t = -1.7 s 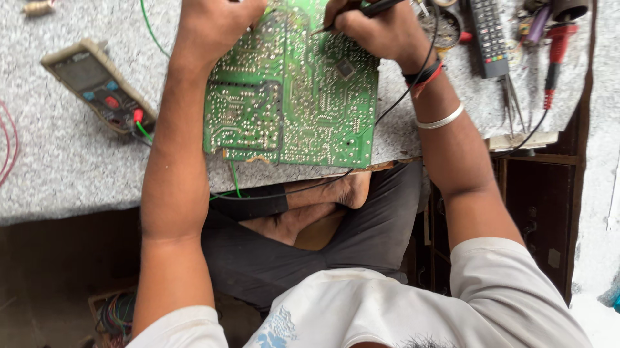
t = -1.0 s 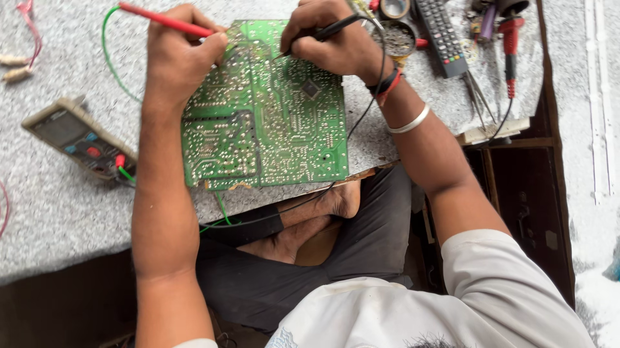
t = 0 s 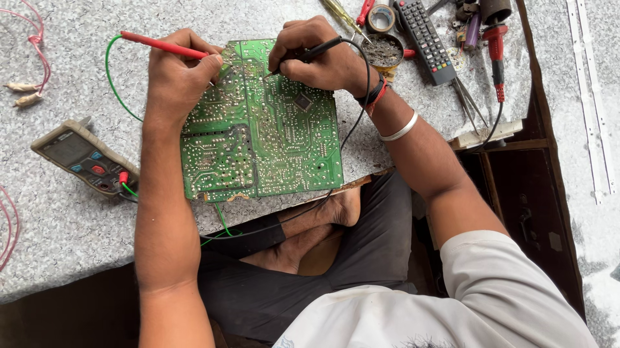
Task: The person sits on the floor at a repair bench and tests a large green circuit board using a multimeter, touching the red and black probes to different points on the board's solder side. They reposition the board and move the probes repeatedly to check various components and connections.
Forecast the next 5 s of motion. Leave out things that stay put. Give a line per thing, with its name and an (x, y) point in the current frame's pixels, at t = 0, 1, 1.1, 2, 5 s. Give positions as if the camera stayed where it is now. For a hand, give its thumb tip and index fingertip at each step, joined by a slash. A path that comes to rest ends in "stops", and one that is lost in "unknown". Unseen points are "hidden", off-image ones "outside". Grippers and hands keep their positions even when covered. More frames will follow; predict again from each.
right hand: (287, 67)/(275, 68) (286, 70)/(270, 68) (286, 69)/(270, 67) (279, 71)/(269, 68) (288, 52)/(282, 63)

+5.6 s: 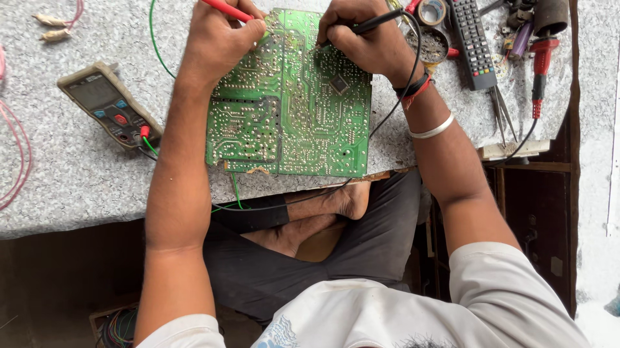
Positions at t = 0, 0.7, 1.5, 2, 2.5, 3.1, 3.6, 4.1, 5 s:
red multimeter probe: (227, 9) (224, 4) (223, 4) (222, 4) (223, 3) (215, 0) stops

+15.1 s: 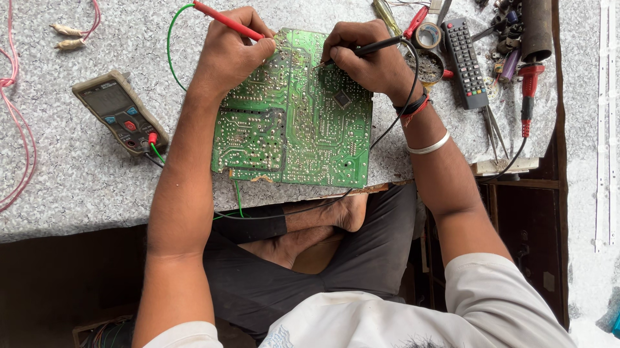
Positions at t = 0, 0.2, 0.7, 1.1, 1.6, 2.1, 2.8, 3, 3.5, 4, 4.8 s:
red multimeter probe: (229, 21) (229, 22) (228, 22) (228, 22) (228, 21) (226, 20) (255, 35) hidden hidden hidden (255, 40)
left hand: (272, 45)/(264, 41) (272, 46)/(265, 42) (272, 44)/(264, 42) (272, 44)/(264, 42) (273, 44)/(265, 41) (272, 42)/(265, 40) (271, 40)/(267, 44) (266, 48)/(265, 52) (263, 49)/(266, 53) (267, 51)/(267, 54) (272, 49)/(271, 48)

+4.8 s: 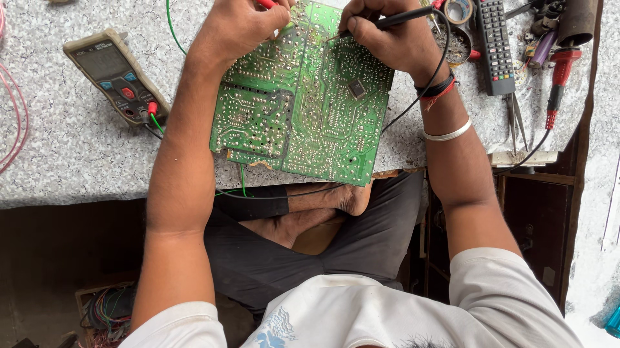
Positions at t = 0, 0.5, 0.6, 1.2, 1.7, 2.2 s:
red multimeter probe: (266, 3) outside outside outside outside outside

